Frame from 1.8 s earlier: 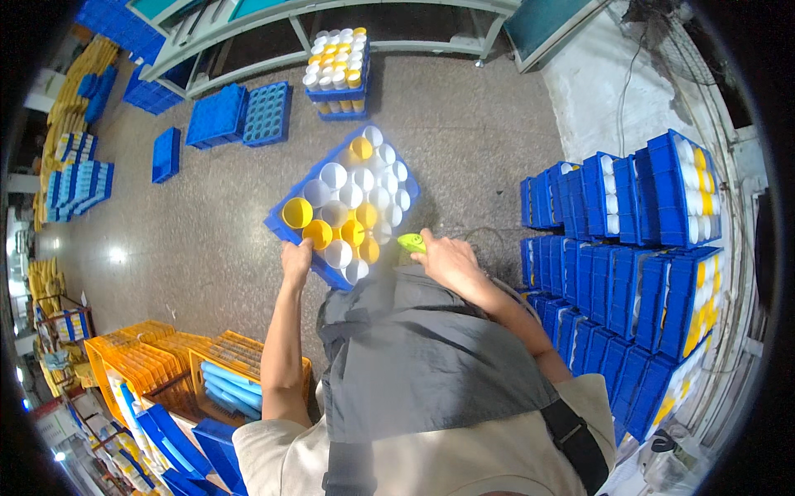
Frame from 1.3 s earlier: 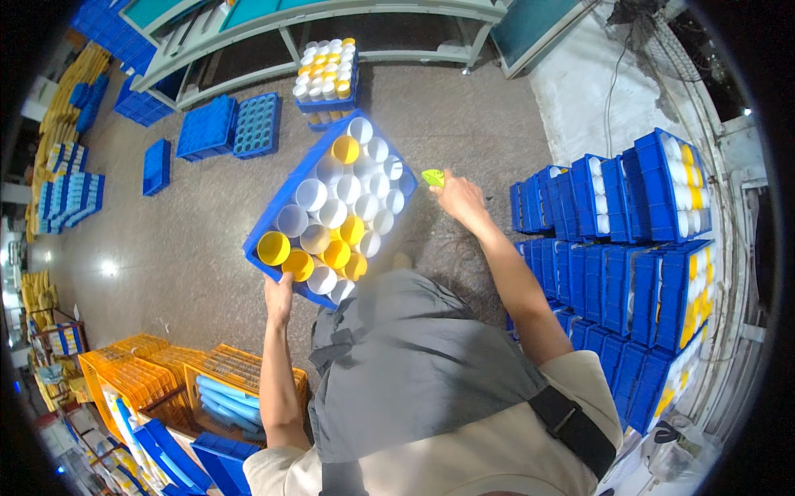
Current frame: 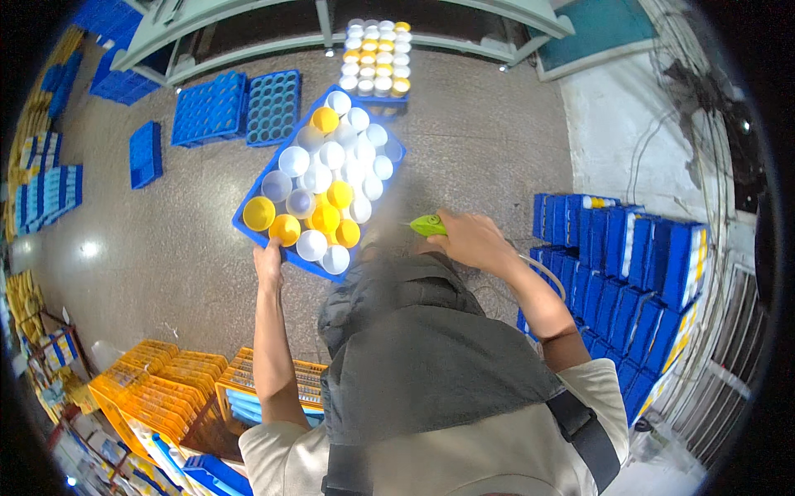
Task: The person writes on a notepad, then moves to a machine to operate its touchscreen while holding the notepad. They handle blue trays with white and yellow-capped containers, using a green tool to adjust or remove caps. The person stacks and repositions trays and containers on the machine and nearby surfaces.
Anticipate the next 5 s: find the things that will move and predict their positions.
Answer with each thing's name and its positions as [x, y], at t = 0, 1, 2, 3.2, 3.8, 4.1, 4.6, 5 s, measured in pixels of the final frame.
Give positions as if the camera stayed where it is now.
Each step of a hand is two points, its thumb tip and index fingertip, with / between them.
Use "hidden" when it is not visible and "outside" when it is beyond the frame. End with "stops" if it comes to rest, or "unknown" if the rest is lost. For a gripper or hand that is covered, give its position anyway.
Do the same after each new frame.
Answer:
blue tray of white and yellow tubes: [319, 184] [249, 111] outside hidden hidden hidden outside outside
blue tray of white, yellow and clear tubes: [687, 264] [687, 264] [687, 264] [687, 264] [688, 263] [679, 250] [523, 263] [497, 265]
green air blow gun: [427, 226] [367, 41] [385, 40] [559, 314] [555, 339] [546, 357] [548, 329] [530, 318]
left hand: [275, 236]/[274, 230] [210, 164]/[210, 170] outside [648, 271]/[639, 271] [679, 242]/[670, 244] [634, 227]/[634, 227] [486, 257]/[470, 244] [455, 269]/[431, 244]
right hand: [434, 240]/[444, 224] [372, 49]/[380, 38] [372, 39]/[396, 46] [554, 305]/[560, 323] [555, 328]/[554, 336] [546, 348]/[546, 353] [545, 339]/[544, 333] [527, 327]/[534, 320]

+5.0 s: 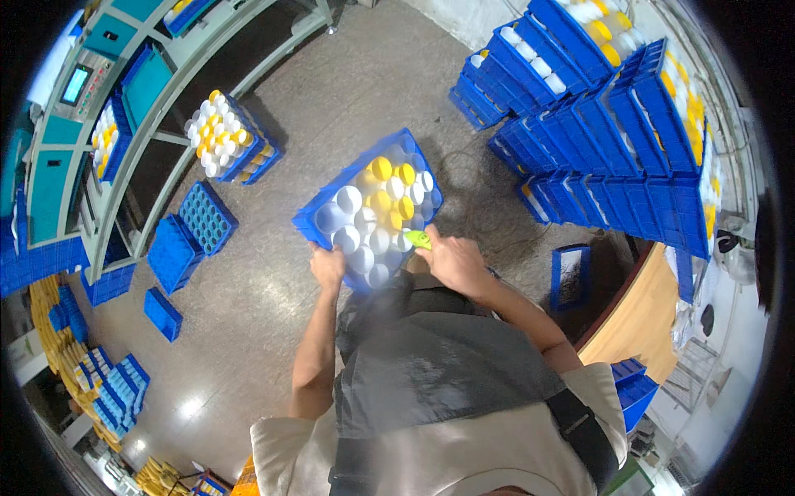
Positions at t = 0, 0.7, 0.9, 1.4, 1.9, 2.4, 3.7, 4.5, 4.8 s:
blue tray of white, yellow and clear tubes: [370, 211] [358, 202] [368, 205] [379, 222] [368, 231] [342, 232] [325, 211] [316, 208] [301, 202]
green air blow gun: [419, 239] [460, 159] [460, 148] [457, 195] [415, 241] [371, 268] [428, 170] [395, 228] [363, 242]
left hand: [337, 245]/[305, 241] [310, 262]/[309, 261] [317, 269]/[315, 269] [338, 276]/[330, 277] [337, 273]/[303, 272] [319, 271]/[287, 277] [296, 289]/[296, 282] [288, 278]/[290, 276] [275, 262]/[277, 265]
right hand: [420, 252]/[431, 237] [454, 170]/[471, 158] [459, 160]/[473, 147] [461, 209]/[470, 187] [419, 255]/[427, 228] [377, 282]/[383, 257] [423, 179]/[436, 161] [396, 240]/[408, 222] [369, 255]/[378, 236]

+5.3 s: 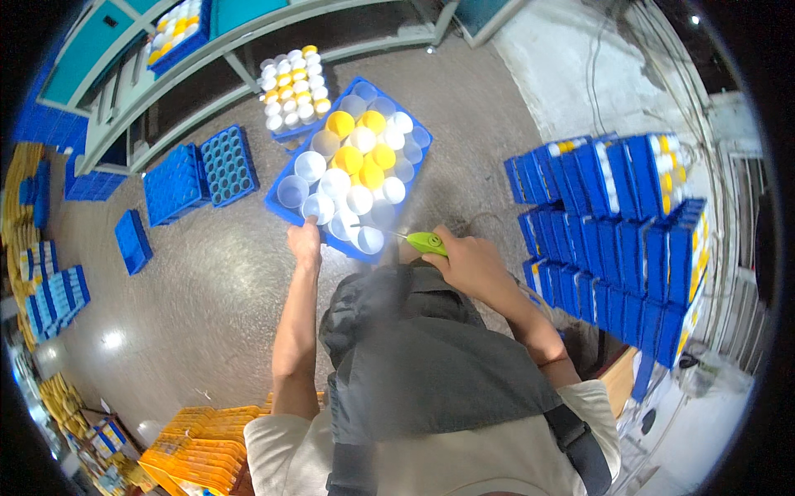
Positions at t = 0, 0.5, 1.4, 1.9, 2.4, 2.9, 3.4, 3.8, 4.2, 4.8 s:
blue tray of white, yellow and clear tubes: [349, 169] [300, 129] [236, 6] outside [209, 10] stops
green air blow gun: [426, 243] [414, 85] [336, 37] [309, 48] [303, 62] [302, 143] [358, 263] [415, 376] [448, 402] [488, 443]
left hand: [313, 217]/[308, 222] [255, 186]/[256, 188] [232, 34]/[237, 39] [212, 2]/outside outside [251, 57]/[256, 46] [342, 265]/[351, 264] [437, 346]/[436, 343] [510, 362]/[510, 357] [533, 379]/[528, 378]
right hand: [428, 256]/[438, 241] [413, 95]/[426, 84] [330, 42]/[347, 36] [296, 52]/[316, 53] [289, 66]/[314, 63] [283, 142]/[305, 139] [334, 262]/[360, 264] [400, 374]/[418, 384] [432, 404]/[449, 413] [475, 446]/[482, 446]

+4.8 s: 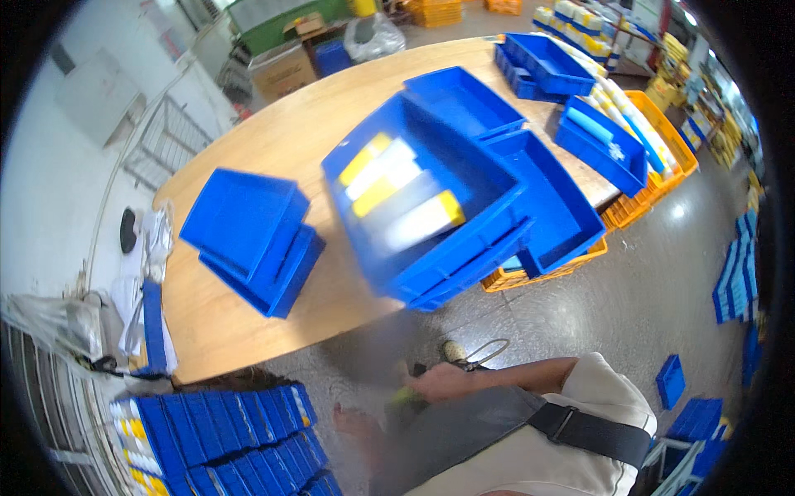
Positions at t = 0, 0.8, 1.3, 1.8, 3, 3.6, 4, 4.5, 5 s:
green air blow gun: [404, 397] [237, 331] hidden hidden hidden hidden hidden hidden hidden
left hand: [332, 411]/[334, 405] [287, 334]/[287, 325] [356, 304]/[356, 290] [489, 309]/[488, 288] [621, 161]/[624, 157] [656, 281]/[655, 280] [667, 364]/[665, 363] [688, 346]/[687, 345] [701, 450]/[702, 450]
right hand: [424, 400]/[406, 383] [242, 333]/[240, 320] [316, 356]/[315, 343] [525, 431]/[523, 433] [669, 345]/[663, 349] [593, 427]/[585, 432] [606, 436]/[601, 436] [658, 455]/[656, 456] unknown

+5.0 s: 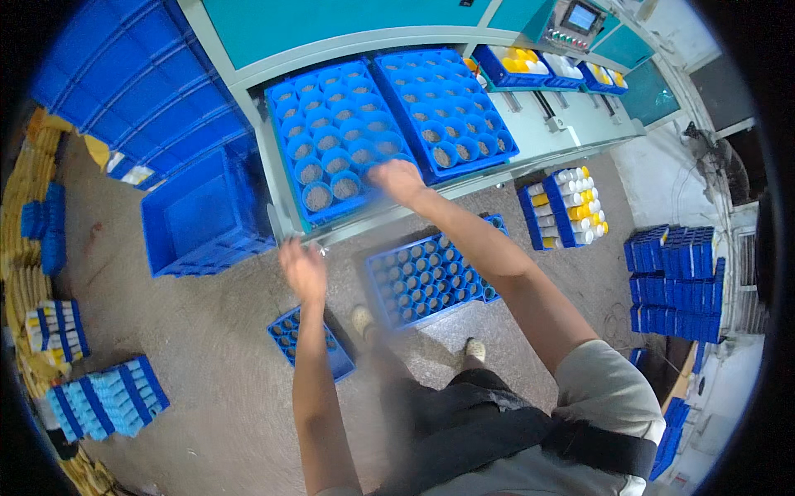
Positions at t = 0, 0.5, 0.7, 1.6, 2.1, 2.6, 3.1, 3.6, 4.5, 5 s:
large bunch of blue tubes: [335, 139] [335, 139] [335, 139] [335, 139] [333, 141] [336, 126] [462, 257] [437, 290] [439, 281] [439, 281]
left hand: [315, 250]/[300, 242] [345, 186]/[327, 162] [343, 190]/[328, 163] [338, 194]/[318, 159] [322, 163]/[321, 132] [329, 155]/[320, 117] [444, 301]/[441, 260] [418, 316]/[413, 294] [344, 185]/[339, 172] [302, 108]/[302, 100]
right hand: [381, 181]/[379, 181] [384, 181]/[384, 182] [360, 124]/[360, 128] [360, 161]/[366, 131] [367, 151]/[347, 123] [370, 139]/[353, 109] [485, 278]/[475, 250] [437, 301]/[431, 291] [423, 220]/[417, 210] [341, 97]/[340, 88]

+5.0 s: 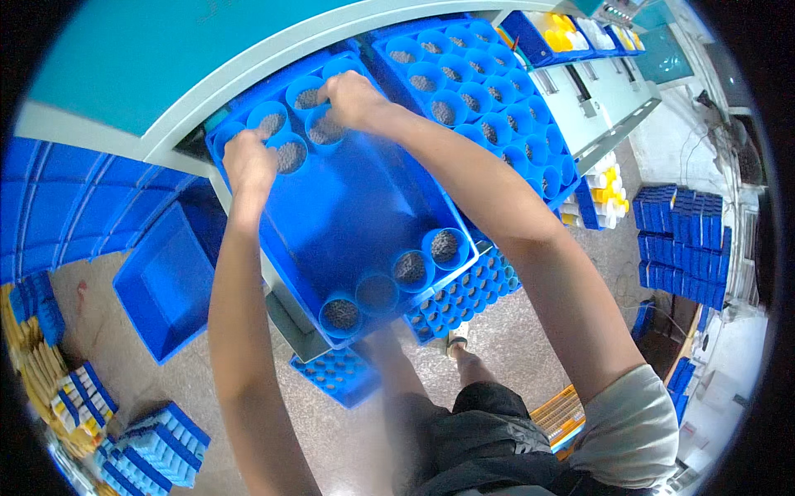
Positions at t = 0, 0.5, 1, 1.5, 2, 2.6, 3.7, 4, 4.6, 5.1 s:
small bunch of blue tubes: [263, 139] [413, 403] [409, 283] [408, 280] [416, 285] [416, 285] [416, 285] [416, 285] [416, 285] hidden
small bunch of blue tubes: [328, 102] [553, 299] [452, 269] [444, 263] [440, 264] [440, 264] [440, 264] [440, 264] [440, 264] hidden
large bunch of blue tubes: [484, 105] [484, 105] [484, 105] [484, 105] [484, 105] [514, 129] [488, 295] [488, 295] [495, 289] [522, 267]
left hand: [269, 149]/[264, 134] [401, 425]/[409, 407] [418, 293]/[412, 286] [425, 290]/[415, 276] [508, 194]/[506, 163] [499, 148]/[486, 96] [478, 315]/[471, 295] [491, 312]/[472, 289] [515, 290]/[513, 272] [431, 69]/[422, 51]
right hand: [327, 117]/[320, 100] [571, 314]/[562, 304] [462, 275]/[458, 274] [451, 281]/[448, 263] [561, 214]/[565, 193] [530, 138]/[512, 93] [497, 298]/[492, 283] [492, 297]/[485, 285] [499, 288]/[501, 274] [473, 67]/[457, 44]

